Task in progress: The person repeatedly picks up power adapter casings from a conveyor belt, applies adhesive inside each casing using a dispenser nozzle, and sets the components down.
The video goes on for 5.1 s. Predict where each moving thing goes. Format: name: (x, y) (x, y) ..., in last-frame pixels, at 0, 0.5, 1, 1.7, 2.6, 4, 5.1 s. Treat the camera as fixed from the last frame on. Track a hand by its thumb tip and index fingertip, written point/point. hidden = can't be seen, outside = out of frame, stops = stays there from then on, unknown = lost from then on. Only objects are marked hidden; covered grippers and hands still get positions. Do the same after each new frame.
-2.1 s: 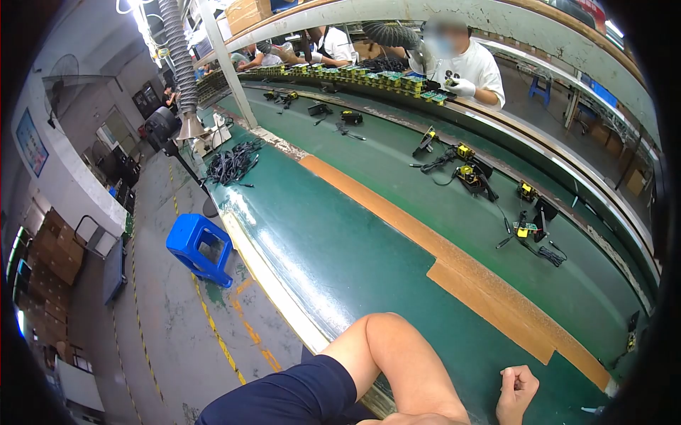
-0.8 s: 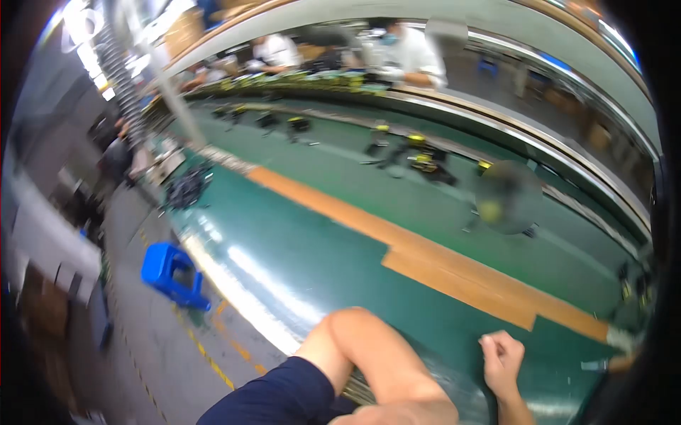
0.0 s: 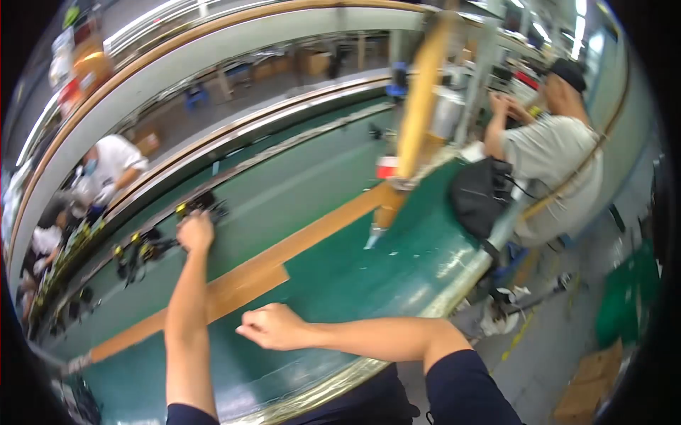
gold adhesive dispenser with blue nozzle: (392, 202) (392, 202) (360, 207) (236, 324) (219, 332) (198, 294) (168, 360)
black power adapter with circuit board and cable: (208, 218) (203, 253) (181, 339) (194, 370) (175, 387) (185, 227) (185, 227)
black power adapter with circuit board and cable: (198, 203) (198, 203) (198, 203) (198, 203) (198, 203) (184, 256) (201, 371)
left hand: (203, 214)/(199, 218) (201, 262)/(195, 241) (191, 351)/(189, 339) (202, 355)/(211, 345) (196, 367)/(206, 356) (170, 292)/(162, 287) (171, 369)/(176, 362)
right hand: (246, 329)/(258, 331) (256, 335)/(249, 328) (326, 215)/(327, 179) (197, 321)/(171, 296) (175, 327)/(158, 302) (160, 286)/(142, 265) (125, 353)/(104, 325)

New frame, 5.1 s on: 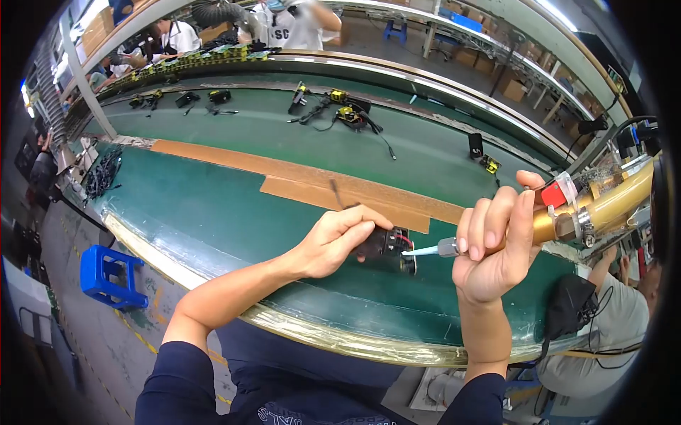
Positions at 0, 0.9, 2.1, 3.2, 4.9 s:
gold adhesive dispenser with blue nozzle: (535, 227) (517, 217) (498, 193) (486, 197) hidden
black power adapter with circuit board and cable: (381, 246) hidden (425, 165) stops
black power adapter with circuit board and cable: (351, 118) (351, 118) (365, 136) (322, 144) (315, 222)
right hand: (531, 199)/(524, 166) (511, 185)/(504, 154) (486, 165)/(481, 134) (479, 164)/(473, 128) unknown

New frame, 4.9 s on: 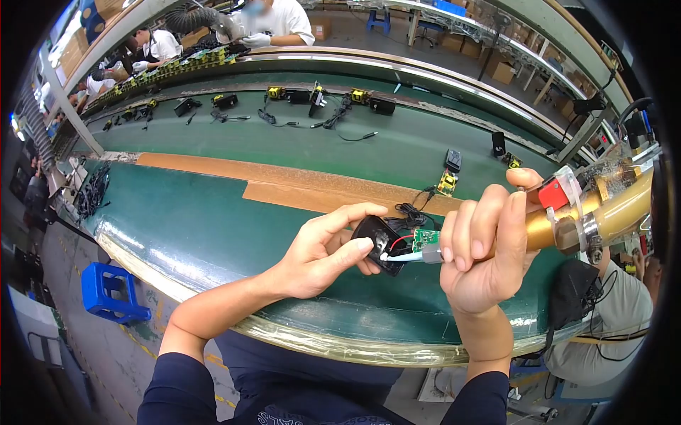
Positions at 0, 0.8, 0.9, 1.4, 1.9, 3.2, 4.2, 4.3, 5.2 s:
gold adhesive dispenser with blue nozzle: hidden (515, 217) (510, 215) (488, 181) (481, 190) (407, 234) (391, 209) (385, 206) (361, 182)
black power adapter with circuit board and cable: (383, 242) (394, 196) (415, 171) (420, 155) stops
black power adapter with circuit board and cable: (377, 104) (377, 104) (377, 104) (377, 104) (380, 100) (290, 244) (303, 240) (325, 220) (391, 145)
black power adapter with circuit board and cable: (316, 99) (316, 99) (316, 99) (316, 99) (316, 99) (316, 99) (316, 99) (316, 99) (317, 122)
left hand: (365, 247)/(382, 210) (380, 185)/(390, 169) (397, 164)/(404, 152) (395, 114)/(384, 96) (378, 105)/(380, 92) (289, 220)/(308, 223) (298, 208)/(312, 217) (315, 185)/(328, 195) (309, 129)/(314, 131)

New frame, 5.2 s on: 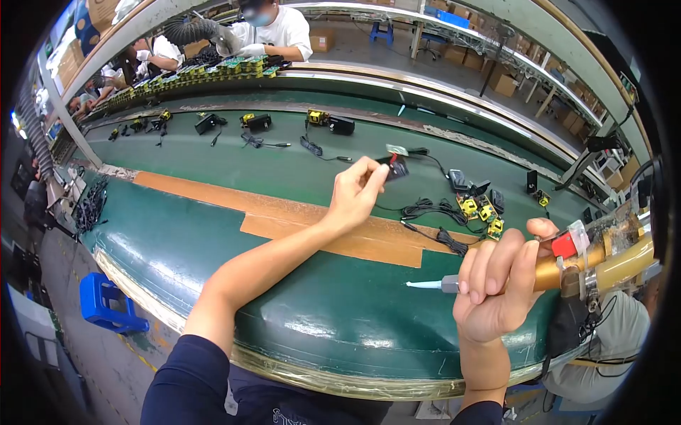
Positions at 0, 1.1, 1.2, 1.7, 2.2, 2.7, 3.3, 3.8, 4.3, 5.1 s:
gold adhesive dispenser with blue nozzle: (541, 273) (537, 305) (538, 302) (525, 293) (514, 282) (499, 277) (487, 345) (476, 390) (477, 385) (463, 365)
black power adapter with circuit board and cable: (392, 167) (381, 305) (377, 303) (364, 301) (414, 172) stops
black power adapter with circuit board and cable: (335, 123) (335, 123) (335, 123) (335, 123) (335, 123) (340, 127) (299, 298) (286, 329) (276, 340) (246, 184)
left hand: (380, 173)/(383, 174) (362, 277)/(382, 266) (359, 275)/(379, 264) (353, 267)/(371, 262) (370, 148)/(360, 128) (347, 135)/(342, 130) (282, 265)/(292, 266) (278, 291)/(292, 295) (272, 297)/(286, 302) (298, 154)/(291, 141)
right hand: (537, 248)/(536, 213) (529, 269)/(533, 232) (532, 268)/(534, 230) (518, 257)/(523, 214) (511, 248)/(512, 200) (493, 244)/(494, 195) (481, 301)/(481, 242) (469, 345)/(478, 273) (467, 332)/(478, 247) (465, 306)/(461, 220)

